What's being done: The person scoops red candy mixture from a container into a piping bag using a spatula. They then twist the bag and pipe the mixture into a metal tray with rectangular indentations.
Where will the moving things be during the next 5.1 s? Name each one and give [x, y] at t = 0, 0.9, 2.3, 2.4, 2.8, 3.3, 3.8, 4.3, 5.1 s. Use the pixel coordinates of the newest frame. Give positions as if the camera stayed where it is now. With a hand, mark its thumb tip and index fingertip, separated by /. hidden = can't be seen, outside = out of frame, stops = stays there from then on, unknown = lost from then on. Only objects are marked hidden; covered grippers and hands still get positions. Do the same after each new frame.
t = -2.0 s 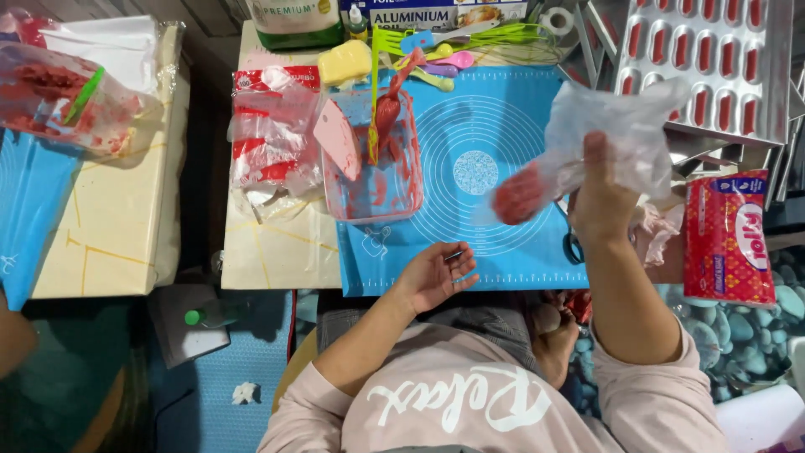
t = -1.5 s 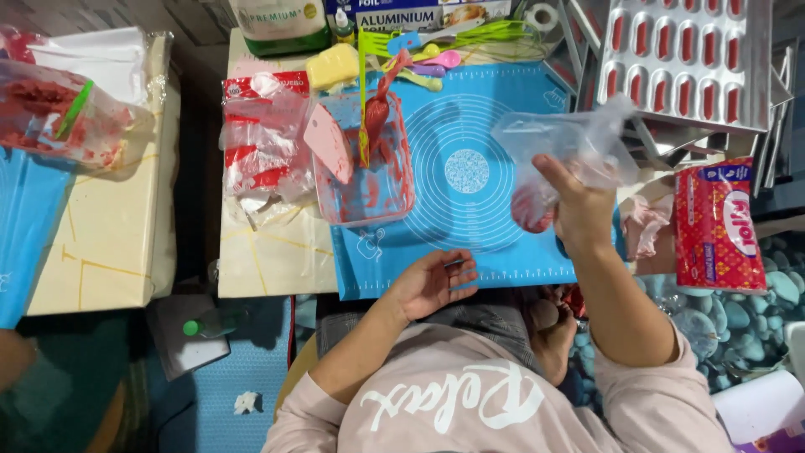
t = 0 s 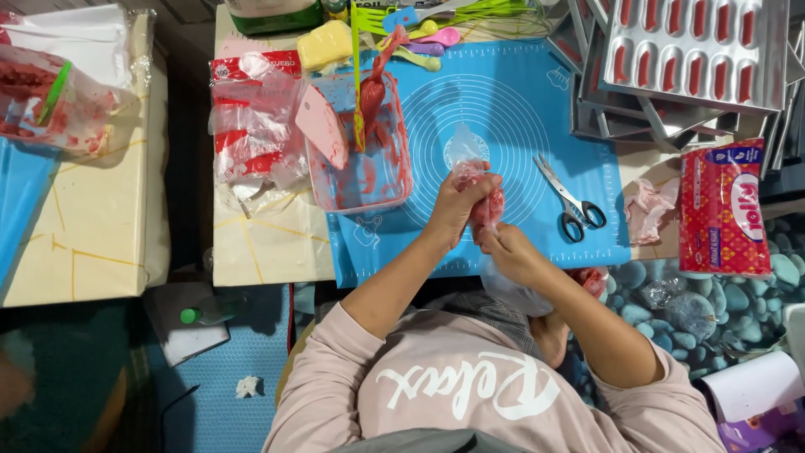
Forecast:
clear piping bag with red mixture: [482, 201] [490, 192] [476, 191] [475, 188] [464, 180] [464, 169] [467, 150] [463, 174] [479, 178]
left hand: [501, 181]/[488, 167] [508, 177]/[476, 160] [507, 214]/[503, 210] [510, 207]/[512, 209] [495, 181]/[482, 217] [498, 177]/[480, 199] [523, 187]/[528, 191] [497, 184]/[511, 212] [509, 183]/[502, 200]
right hand: [478, 231]/[496, 258] [488, 228]/[500, 242] [487, 226]/[477, 236] [477, 238]/[476, 244] [480, 227]/[481, 249] [478, 233]/[481, 261] [496, 217]/[492, 246] [493, 221]/[493, 251] [489, 252]/[496, 276]

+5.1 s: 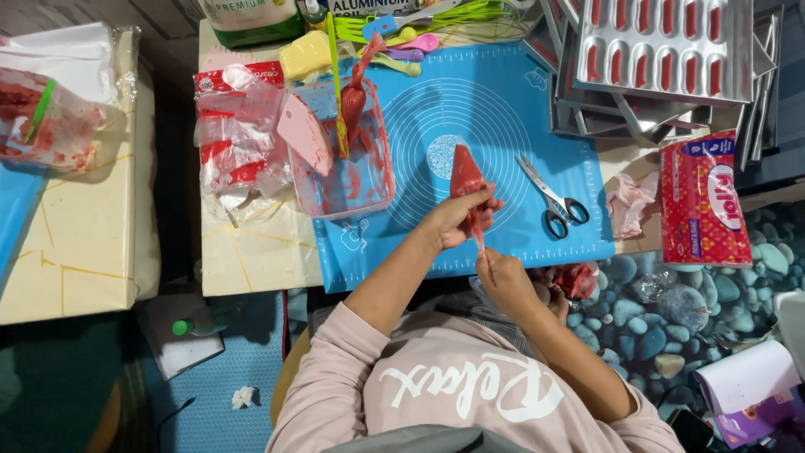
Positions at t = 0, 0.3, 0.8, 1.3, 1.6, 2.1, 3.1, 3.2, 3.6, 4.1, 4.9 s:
clear piping bag with red mixture: [468, 180] [469, 183] [459, 188] [462, 186] [466, 172] [439, 159] [451, 278] stops
flat square metal baking tray: hidden hidden hidden hidden hidden hidden [754, 104] [754, 104] [708, 112] [761, 113] outside
stack of metal mold trays with red strips: [657, 53] [657, 53] [657, 53] [657, 53] [657, 53] [657, 53] [665, 31] [667, 27] [673, 4] outside [655, 20]
left hand: [497, 184]/[491, 201] [506, 207]/[481, 212] [493, 199]/[463, 220] [496, 197]/[471, 219] [498, 179]/[474, 172] [460, 171]/[426, 158] [551, 53]/[552, 54] [552, 55]/[555, 58] [550, 41]/[555, 46] [550, 43]/[558, 44] [544, 50]/[546, 55]
right hand: [480, 252]/[488, 276] [476, 261]/[484, 281] [469, 270]/[478, 283] [474, 266]/[482, 278] [497, 246]/[507, 257] [779, 108]/[771, 119] [703, 128]/[700, 116] [703, 111]/[698, 109] [737, 118]/[727, 97] outside outside

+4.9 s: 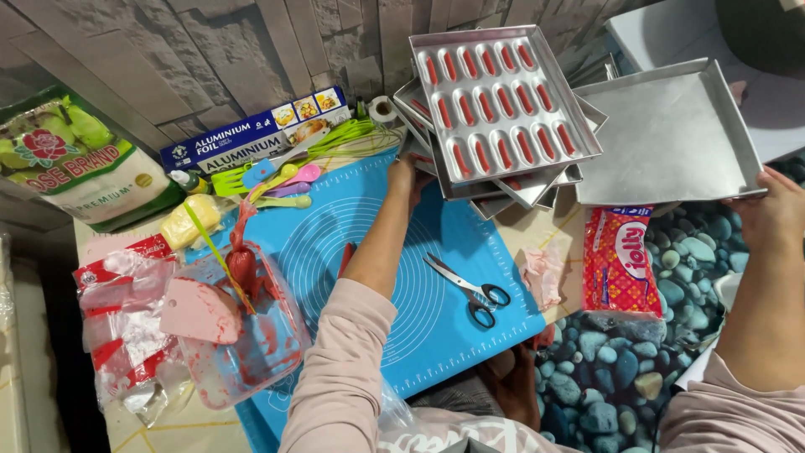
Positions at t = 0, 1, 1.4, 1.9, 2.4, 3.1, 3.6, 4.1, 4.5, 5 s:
clear piping bag with red mixture: [347, 258] [351, 285] [347, 249] [348, 307] [346, 314] [368, 287] [400, 289] [405, 285] [394, 281] [388, 282]
flat square metal baking tray: [660, 136] [559, 205] [489, 254] [379, 308] [389, 304] stops
black-handled scissors: [472, 292] [472, 292] [479, 285] [488, 277] [496, 269] [512, 266] [524, 264] stops
left hand: [417, 150]/[423, 150] [354, 239]/[334, 240] [352, 281]/[326, 264] [354, 340]/[337, 309] [355, 343]/[340, 318] [367, 309]/[359, 290] [381, 301]/[381, 286] [393, 289]/[395, 288] [377, 279]/[385, 282] [367, 277]/[378, 283]

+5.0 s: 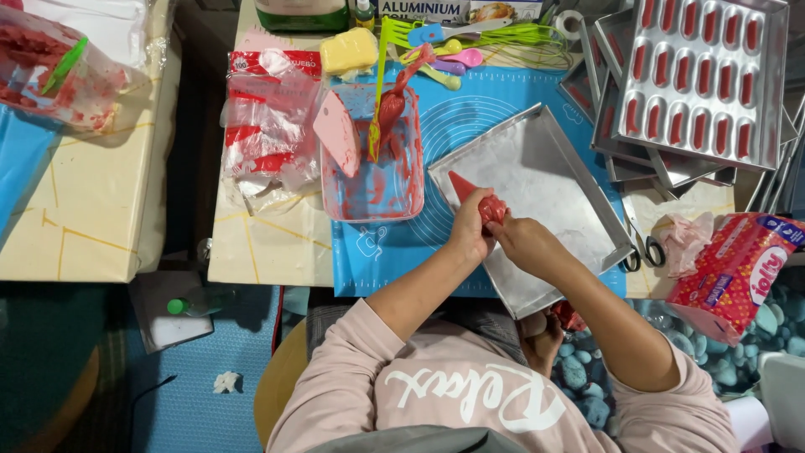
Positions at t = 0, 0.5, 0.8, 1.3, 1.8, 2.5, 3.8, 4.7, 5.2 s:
clear piping bag with red mixture: [487, 206] [488, 204] [488, 203] [489, 204] [495, 204] [492, 207] [501, 220] [505, 228] [505, 228]
left hand: [494, 185]/[496, 197] [488, 182]/[496, 195] [485, 180]/[496, 194] [484, 180]/[497, 189] [485, 174]/[491, 192] [479, 178]/[485, 193] [483, 190]/[490, 208] [487, 196]/[494, 215] [488, 198]/[500, 217]
right hand: [491, 228]/[505, 244] [491, 221]/[506, 242] [494, 220]/[508, 240] [493, 217]/[508, 238] [506, 215]/[521, 239] [501, 216]/[521, 239] [510, 230]/[531, 254] [515, 236]/[538, 260] [517, 236]/[540, 259]

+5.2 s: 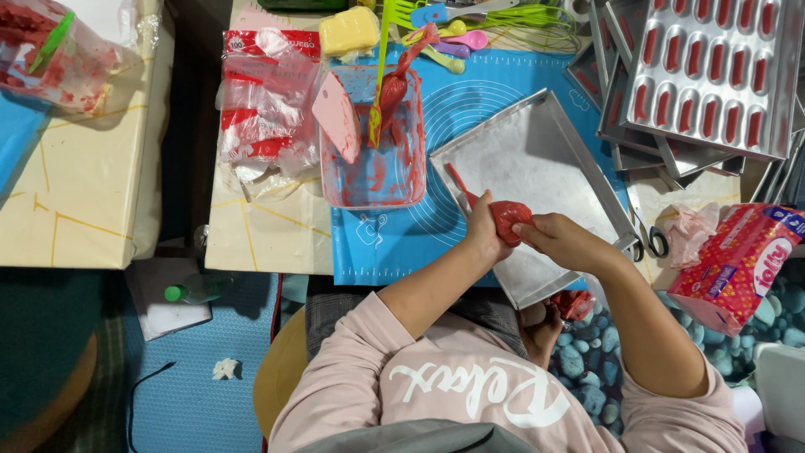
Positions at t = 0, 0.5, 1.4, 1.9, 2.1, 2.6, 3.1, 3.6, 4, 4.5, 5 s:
clear piping bag with red mixture: [507, 218] [517, 189] [516, 188] [522, 195] [524, 199] [527, 206] [529, 210] [529, 210] [543, 203] [544, 179] [539, 175]
left hand: [490, 187]/[501, 206] [491, 158]/[508, 171] [492, 157]/[506, 170] [496, 162]/[512, 177] [497, 165]/[513, 180] [499, 172]/[517, 188] [502, 178]/[517, 191] [501, 179]/[518, 193] [504, 171]/[527, 182] [507, 148]/[526, 157] [503, 147]/[521, 158]
right hand: [519, 226]/[542, 250] [531, 200]/[542, 227] [526, 196]/[539, 224] [534, 204]/[540, 233] [536, 208]/[542, 238] [538, 216]/[549, 246] [541, 219]/[553, 250] [541, 220]/[555, 250] [558, 214]/[574, 247] [557, 190]/[563, 217] [549, 187]/[554, 213]

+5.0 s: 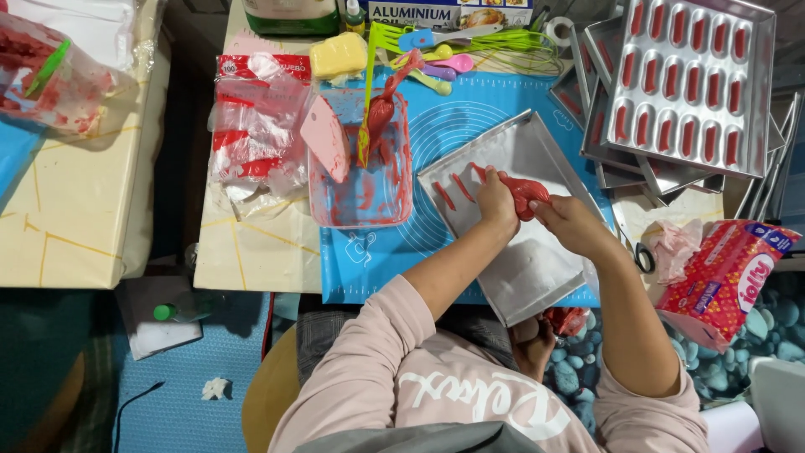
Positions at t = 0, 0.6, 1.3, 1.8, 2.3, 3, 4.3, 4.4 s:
clear piping bag with red mixture: [525, 194] [528, 200] [535, 214] [535, 215] [545, 193] [540, 182] [550, 201] [550, 203]
left hand: [489, 167]/[507, 178] [497, 172]/[514, 183] [505, 187]/[519, 196] [504, 190]/[518, 199] [506, 162]/[528, 167] [499, 157]/[518, 162] [515, 177]/[529, 181] [515, 178]/[529, 182]
right hand: [535, 205]/[541, 231] [542, 211]/[549, 238] [547, 226]/[555, 253] [547, 227]/[554, 254] [559, 206]/[565, 231] [553, 195]/[557, 215] [565, 212]/[569, 235] [565, 213]/[570, 236]

